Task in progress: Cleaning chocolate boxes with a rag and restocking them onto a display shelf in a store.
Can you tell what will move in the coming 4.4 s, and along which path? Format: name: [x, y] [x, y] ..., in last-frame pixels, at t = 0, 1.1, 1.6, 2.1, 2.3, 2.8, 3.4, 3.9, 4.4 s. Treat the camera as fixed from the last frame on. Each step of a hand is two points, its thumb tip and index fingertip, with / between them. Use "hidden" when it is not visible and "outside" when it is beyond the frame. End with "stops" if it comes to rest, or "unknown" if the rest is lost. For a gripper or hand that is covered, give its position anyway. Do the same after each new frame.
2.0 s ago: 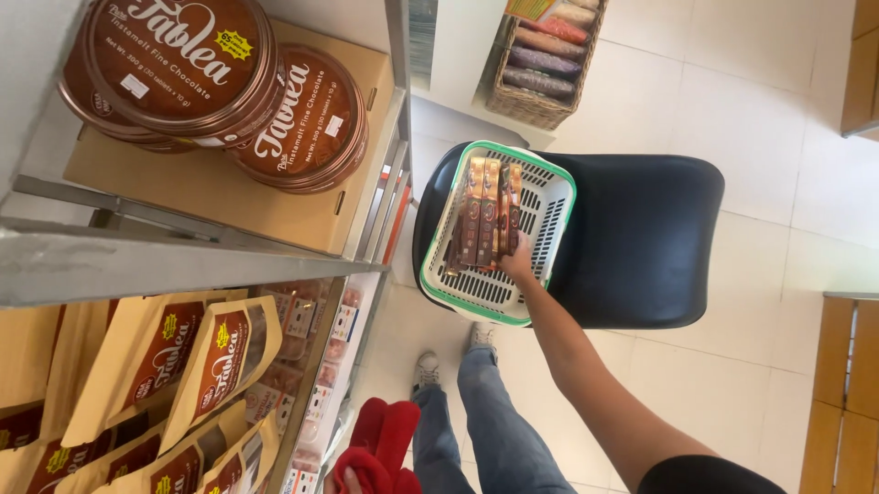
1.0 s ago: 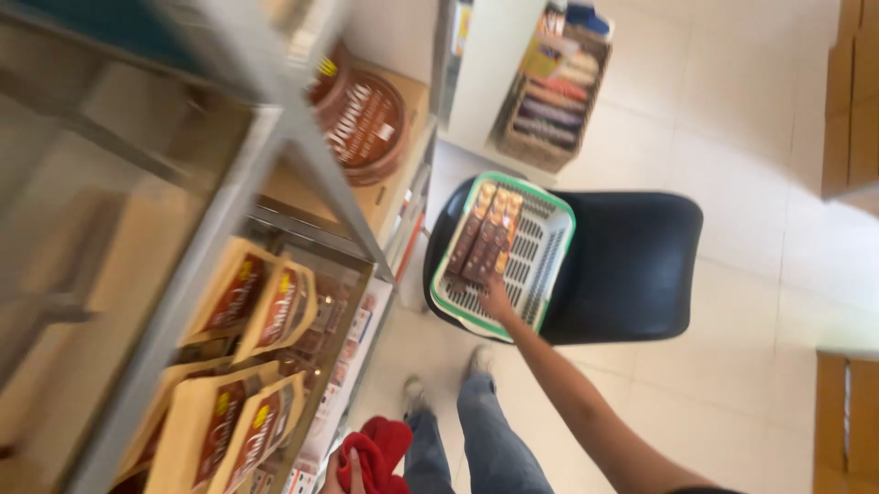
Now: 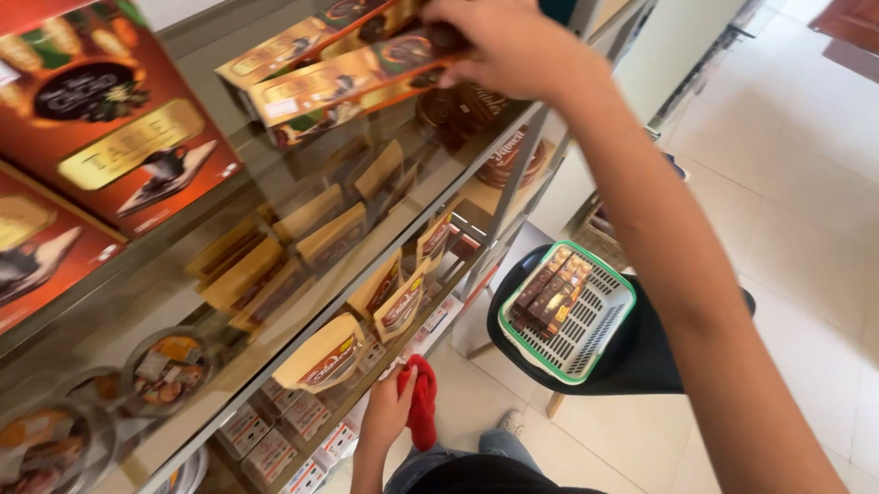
red rag: [420, 398] [592, 384] [613, 257] [604, 295] [594, 309] [570, 300] [610, 359] [513, 360] [454, 407]
long brown and gold chocolate box: [354, 80] [626, 286] [611, 376] [624, 372] [625, 370] [609, 358] [661, 300] [602, 335] [592, 320]
left hand: [413, 369]/[410, 369] [604, 453]/[617, 415] [613, 273]/[632, 267] [594, 242]/[634, 254] [584, 254]/[632, 265] [536, 251]/[582, 236] [619, 345]/[624, 349] [499, 336]/[508, 337] [447, 392]/[443, 390]
right hand: [442, 83]/[426, 24] [650, 364]/[634, 332] [642, 422]/[626, 386] [637, 418]/[614, 409] [638, 414]/[599, 396] [630, 405]/[574, 389] [659, 356]/[630, 337] [609, 344]/[587, 361] [579, 338]/[576, 341]

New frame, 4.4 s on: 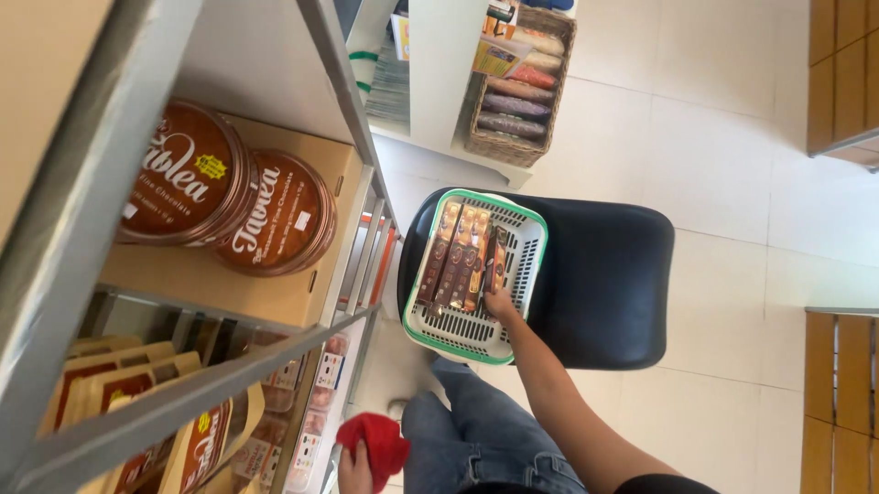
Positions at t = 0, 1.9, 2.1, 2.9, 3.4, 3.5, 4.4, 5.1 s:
red rag: [376, 445] outside outside outside outside outside outside [434, 432]
long brown and gold chocolate box: [494, 265] [474, 270] stops
long brown and gold chocolate box: hidden hidden hidden [254, 441] outside [362, 465] [532, 337] [506, 294]
left hand: [361, 436]/[358, 427] outside/[317, 475] outside outside outside outside outside/[487, 458] [426, 420]/[416, 401]

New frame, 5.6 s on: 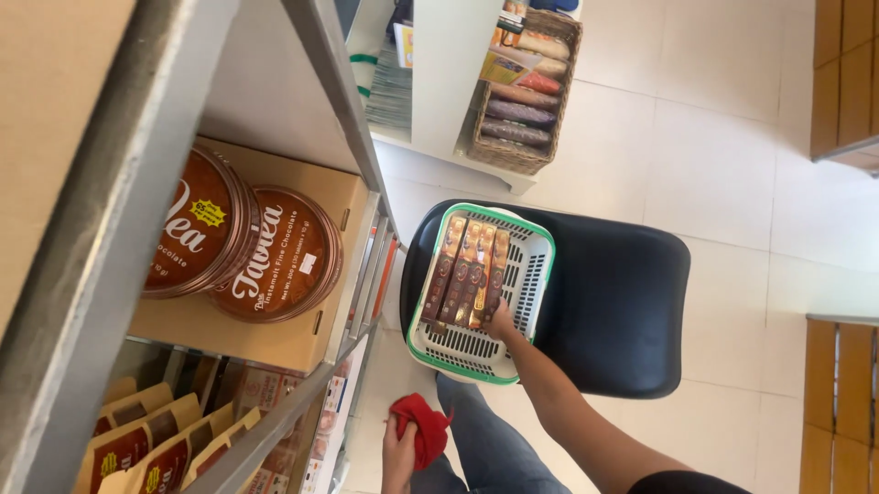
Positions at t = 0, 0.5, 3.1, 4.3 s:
red rag: [423, 427] [394, 402] hidden hidden
long brown and gold chocolate box: [496, 279] [480, 269] stops
left hand: [412, 419]/[404, 405] [408, 417]/[385, 401] outside unknown
right hand: [484, 313]/[489, 298] [438, 413]/[407, 347] unknown

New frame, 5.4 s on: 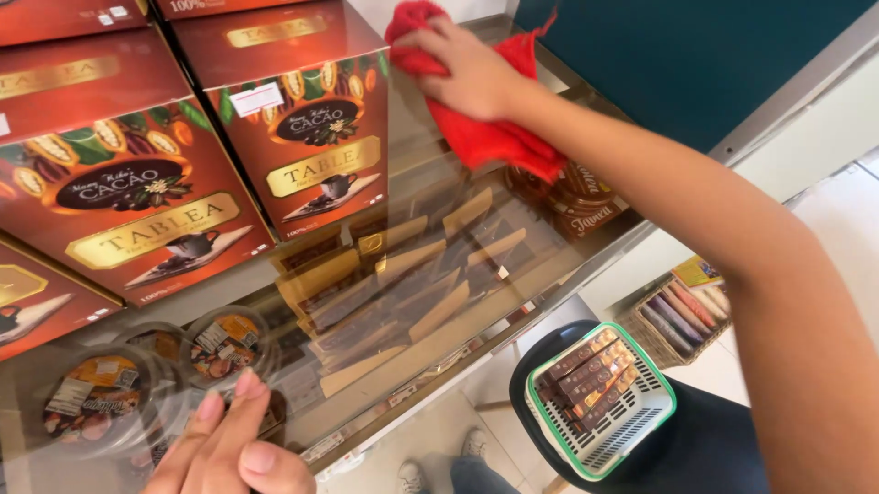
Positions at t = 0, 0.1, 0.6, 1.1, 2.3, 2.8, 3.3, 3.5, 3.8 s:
red rag: [481, 110] [505, 144] [523, 60] [460, 77] [427, 326] outside [180, 475] [496, 281] [605, 207]
left hand: [242, 430]/[244, 397] [242, 433]/[243, 403] [280, 446]/[272, 397] [287, 444]/[272, 385] outside/[292, 431] outside outside [104, 457]/[107, 418] unknown
right hand: [424, 87]/[401, 48] [448, 123]/[419, 78] [470, 40]/outside [377, 27]/[376, 14] [452, 422]/[358, 364] outside outside [483, 370]/[414, 306] [526, 179]/[496, 110]

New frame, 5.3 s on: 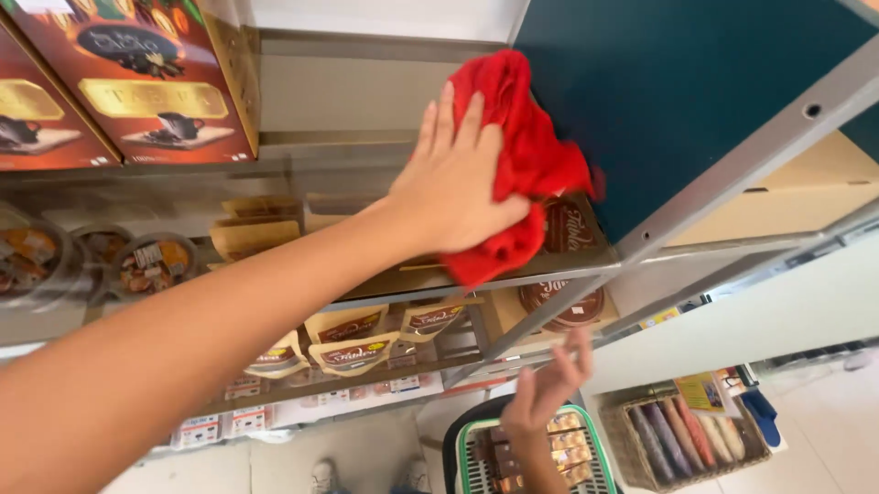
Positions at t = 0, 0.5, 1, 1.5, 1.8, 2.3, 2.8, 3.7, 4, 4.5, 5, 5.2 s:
red rag: [511, 158] [470, 99] [369, 63] [430, 189] [353, 95] [395, 177] [431, 221] outside outside outside outside outside
left hand: [518, 205]/[476, 138] [512, 122]/[465, 62] [414, 91]/[375, 9] [440, 232]/[441, 149] [384, 107]/[348, 44] [416, 220]/[399, 134] [457, 268]/[454, 188] outside outside outside outside outside
right hand: [525, 364]/[555, 345] [535, 284]/[583, 262] [529, 275]/[582, 259] [548, 280]/[564, 261] [552, 279]/[564, 264] [550, 280]/[567, 266] [547, 293]/[584, 269] outside outside outside outside outside

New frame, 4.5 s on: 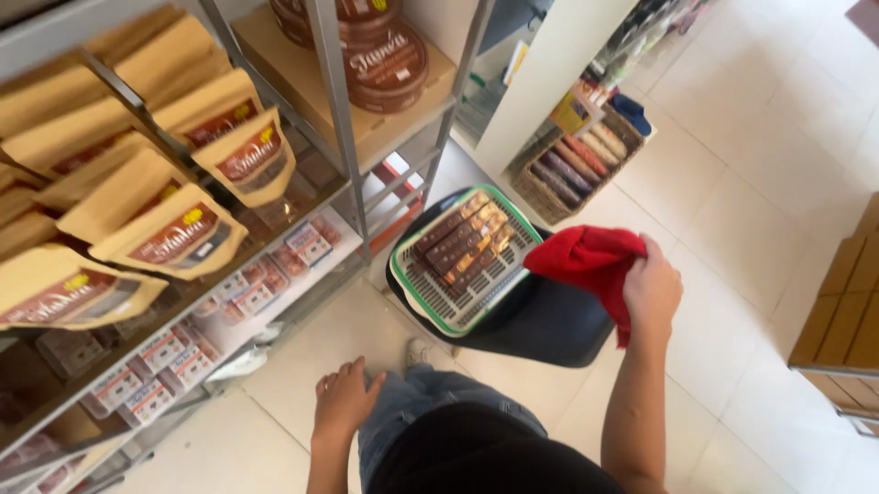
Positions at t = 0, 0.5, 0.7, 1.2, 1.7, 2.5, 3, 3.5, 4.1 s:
red rag: [591, 268] [606, 325] [598, 315] [592, 312] [587, 304] [591, 294] [591, 294] [591, 294] hidden
bunch of three long chocolate boxes: [457, 237] [457, 237] [457, 237] [463, 232] [466, 226] [467, 233] [473, 259] [531, 247] outside
left hand: [383, 377]/[361, 361] [400, 381]/[383, 372] [411, 378]/[392, 367] [449, 283]/[444, 253] [459, 270]/[443, 238] [477, 289]/[443, 262] [487, 283]/[450, 275] [504, 306]/[483, 289] [414, 305]/[147, 270]
right hand: [645, 260]/[646, 241] [649, 321]/[650, 309] [626, 323]/[657, 304] [596, 313]/[638, 300] [592, 307]/[632, 294] [470, 274]/[477, 280] unknown

